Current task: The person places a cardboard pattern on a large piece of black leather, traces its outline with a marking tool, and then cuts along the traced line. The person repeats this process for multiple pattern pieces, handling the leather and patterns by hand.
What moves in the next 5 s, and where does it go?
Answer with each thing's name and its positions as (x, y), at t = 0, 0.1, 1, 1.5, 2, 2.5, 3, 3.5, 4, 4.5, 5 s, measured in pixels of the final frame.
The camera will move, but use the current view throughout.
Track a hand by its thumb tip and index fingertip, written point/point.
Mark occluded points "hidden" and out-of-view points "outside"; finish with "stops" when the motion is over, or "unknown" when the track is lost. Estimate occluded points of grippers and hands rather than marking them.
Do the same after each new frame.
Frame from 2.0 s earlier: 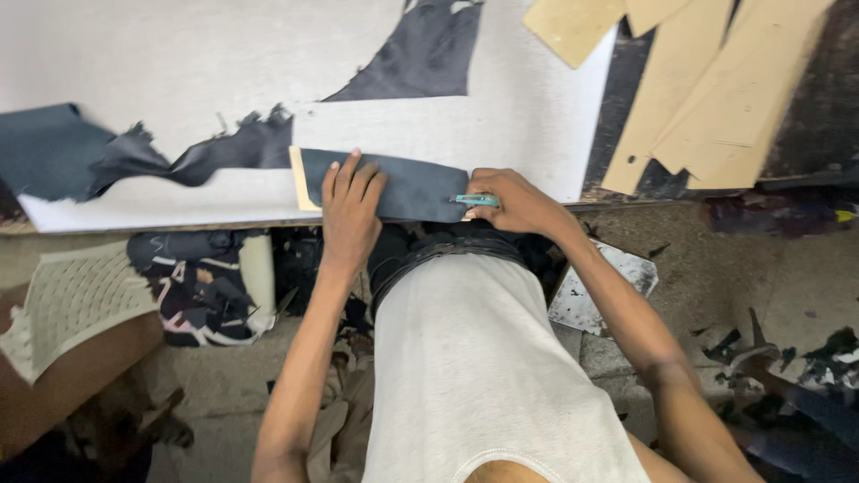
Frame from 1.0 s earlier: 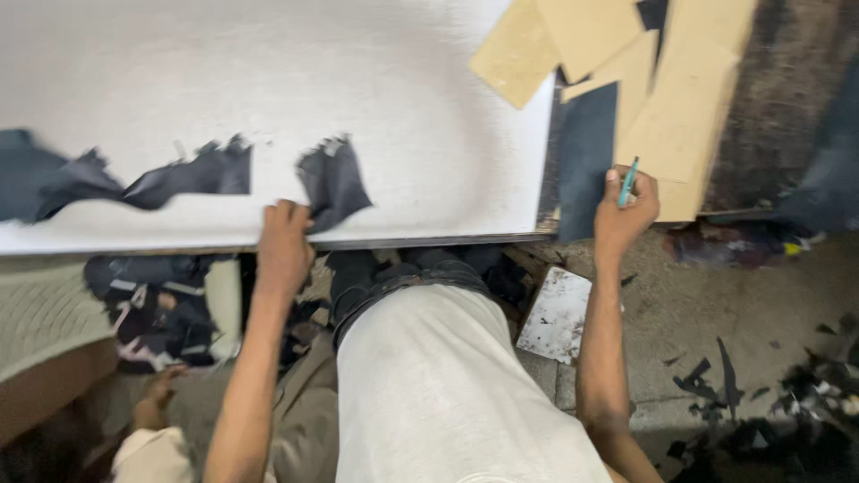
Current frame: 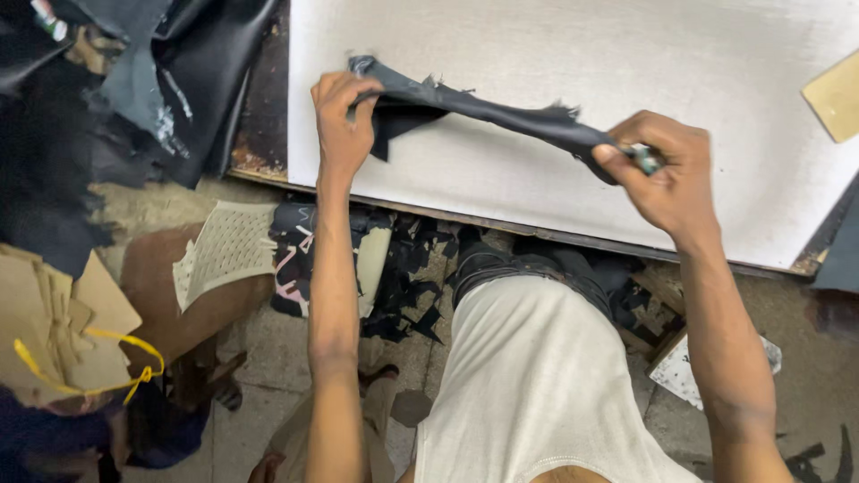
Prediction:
teal cutting knife: (643, 158) (788, 190) (717, 210) (652, 159) (735, 193) (718, 235) (688, 240) (838, 273) (845, 252) outside (637, 139)
blue-grey cut leather panel: (843, 255) (843, 255) (843, 255) (843, 255) (843, 255) (843, 255) (843, 255) outside (837, 198) stops
ragged black leather piece: (476, 110) (569, 97) (589, 139) (595, 156) (590, 152) (569, 157) (549, 155) (588, 121) stops
left hand: (375, 101)/(381, 93) (461, 43)/(459, 30) (514, 135)/(512, 131) (517, 135)/(511, 145) (537, 142)/(525, 131) (643, 212)/(668, 166) (653, 225)/(673, 196) (619, 220)/(636, 194) (485, 166)/(483, 131) (472, 162)/(474, 142) (493, 165)/(486, 120)
right hand: (603, 154)/(619, 166) (728, 167)/(735, 188) (705, 199)/(704, 192) (658, 149)/(675, 115) (716, 172)/(719, 168) (699, 218)/(696, 231) (678, 226)/(686, 226) (833, 253)/(811, 253) (799, 248)/(848, 259) outside (612, 147)/(611, 139)

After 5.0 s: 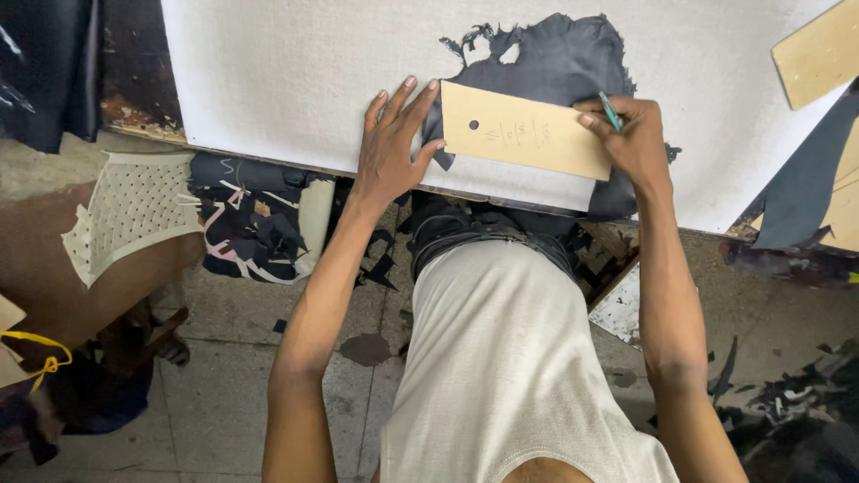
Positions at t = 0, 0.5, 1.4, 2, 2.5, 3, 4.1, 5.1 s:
teal cutting knife: (611, 111) (630, 123) (416, 85) (541, 52) (645, 194) (648, 190) (524, 119) (619, 151)
rectangular cardboard pattern with writing: (523, 130) (528, 121) (519, 122) (519, 127) (560, 138) (561, 132) (536, 144) (538, 147)
left hand: (444, 144)/(434, 88) (461, 154)/(452, 98) (457, 158)/(457, 140) (460, 165)/(465, 129) (486, 166)/(482, 110) (473, 158)/(483, 103) (508, 204)/(489, 149) (505, 198)/(529, 151)
right hand: (582, 119)/(582, 109) (614, 102)/(601, 104) (439, 83)/(428, 70) (522, 45)/(527, 52) (614, 181)/(629, 170) (617, 173)/(630, 164) (451, 123)/(444, 87) (620, 155)/(628, 137)

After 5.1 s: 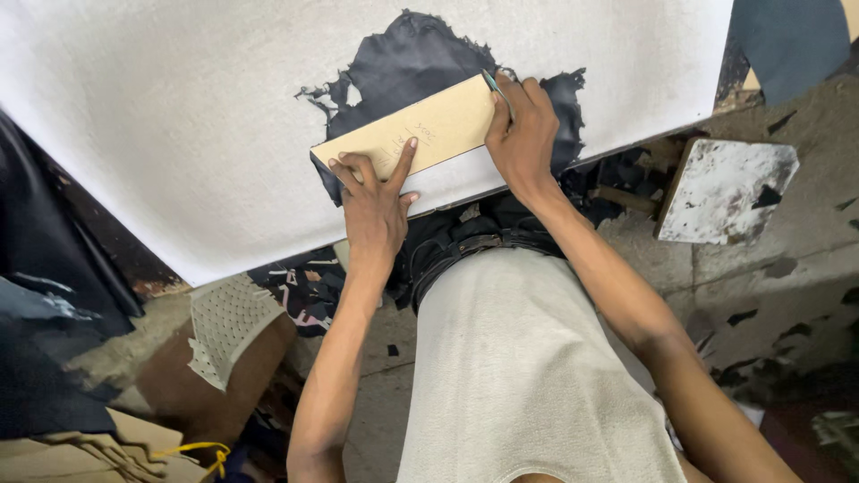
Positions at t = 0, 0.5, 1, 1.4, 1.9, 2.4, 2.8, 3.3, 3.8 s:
teal cutting knife: (497, 89) (561, 164) (393, 131) (426, 148) (467, 169) (559, 137) (651, 102) (770, 56) (508, 139)
blue-grey cut leather panel: (792, 47) (792, 47) (792, 47) (792, 47) (792, 47) (792, 47) (792, 47) (793, 37) (539, 106)
rectangular cardboard pattern with writing: (405, 136) (457, 128) (495, 102) (484, 103) (474, 108) (440, 133) (396, 175) (184, 134) (208, 150)
left hand: (416, 190)/(410, 138) (402, 169)/(457, 124) (425, 108)/(499, 77) (402, 105)/(489, 78) (391, 103)/(477, 81) (380, 129)/(448, 112) (406, 221)/(379, 147) (212, 169)/(180, 159) (409, 229)/(407, 219)
right hand: (500, 92)/(498, 69) (558, 171)/(563, 151) (387, 154)/(378, 131) (404, 190)/(396, 154) (417, 184)/(386, 165) (500, 175)/(468, 153) (566, 149)/(542, 126) (766, 68)/(774, 59) (517, 142)/(491, 116)

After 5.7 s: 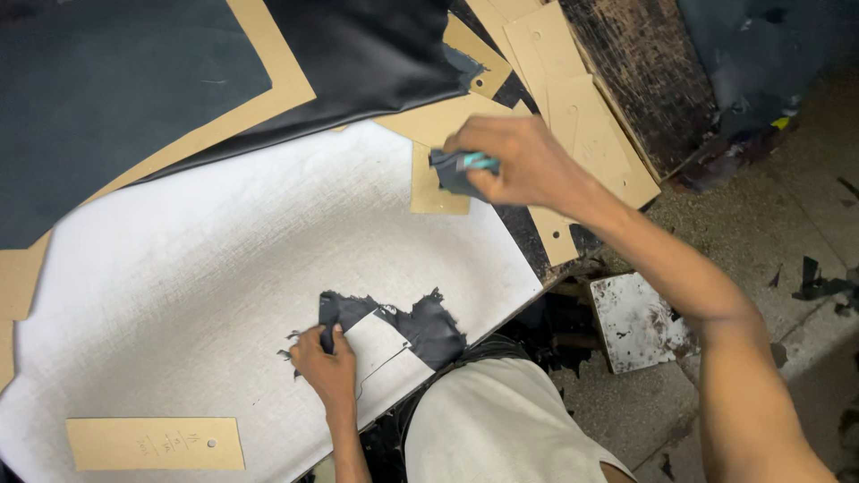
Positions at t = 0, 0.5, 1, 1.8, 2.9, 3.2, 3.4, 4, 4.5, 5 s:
teal cutting knife: (478, 162) hidden hidden hidden hidden hidden hidden hidden (473, 314) (473, 314)
ragged black leather piece: (389, 322) (410, 294) (418, 302) hidden hidden hidden hidden hidden hidden hidden
rectangular cardboard pattern with writing: (156, 444) (156, 444) (156, 444) outside outside outside outside outside hidden hidden
left hand: (340, 330)/(330, 331) (429, 321)/(409, 297) (423, 324)/(419, 309) (217, 455)/outside outside outside outside outside outside outside

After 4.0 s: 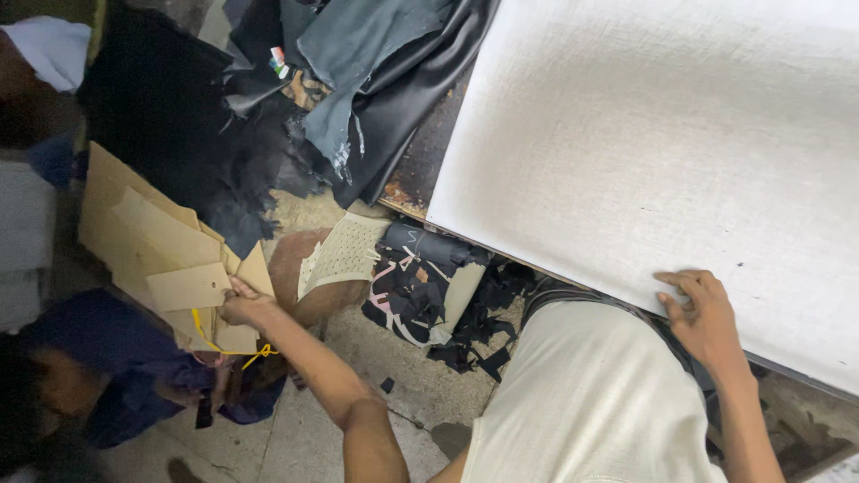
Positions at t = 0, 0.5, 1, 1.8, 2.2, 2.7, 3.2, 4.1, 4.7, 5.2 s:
rectangular cardboard pattern with writing: (189, 287) hidden hidden hidden hidden hidden hidden (227, 326) stops
large black leather hide: (383, 74) (383, 74) (383, 74) (698, 314) (741, 462) (576, 417) (747, 211) (727, 257) (670, 242) (667, 249)
left hand: (215, 296)/(218, 284) (305, 179)/(274, 177) (451, 131)/(463, 103) (583, 366)/(582, 342) (569, 365)/(564, 362) (684, 321)/(677, 306) (657, 174)/(662, 131) (495, 246)/(485, 250) (513, 134)/(515, 105) (562, 99)/(555, 89)
right hand: (664, 299)/(657, 277) (673, 312)/(671, 291) (695, 328)/(704, 293) outside outside outside outside outside outside outside

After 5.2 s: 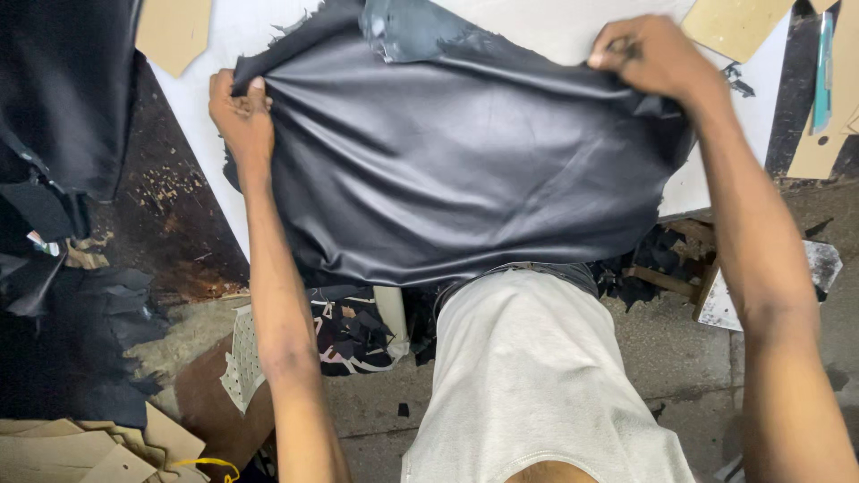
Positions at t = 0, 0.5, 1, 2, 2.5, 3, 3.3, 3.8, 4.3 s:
large black leather hide: (450, 154) (466, 112) (458, 109) (433, 134) (405, 91) (405, 91) (405, 91) (442, 77) (449, 55)
left hand: (260, 79)/(247, 73) (258, 119)/(225, 99) (284, 213)/(281, 232) (261, 239)/(253, 241) (305, 232)/(273, 215) (303, 226)/(275, 209) (296, 236)/(263, 220) (297, 234)/(263, 222) (328, 238)/(287, 234)
right hand: (588, 63)/(595, 51) (792, 31)/(811, 21) (648, 142)/(663, 151) (306, 217)/(315, 164) (263, 179)/(249, 168) (246, 145)/(216, 104) (365, 127)/(349, 80) outside outside

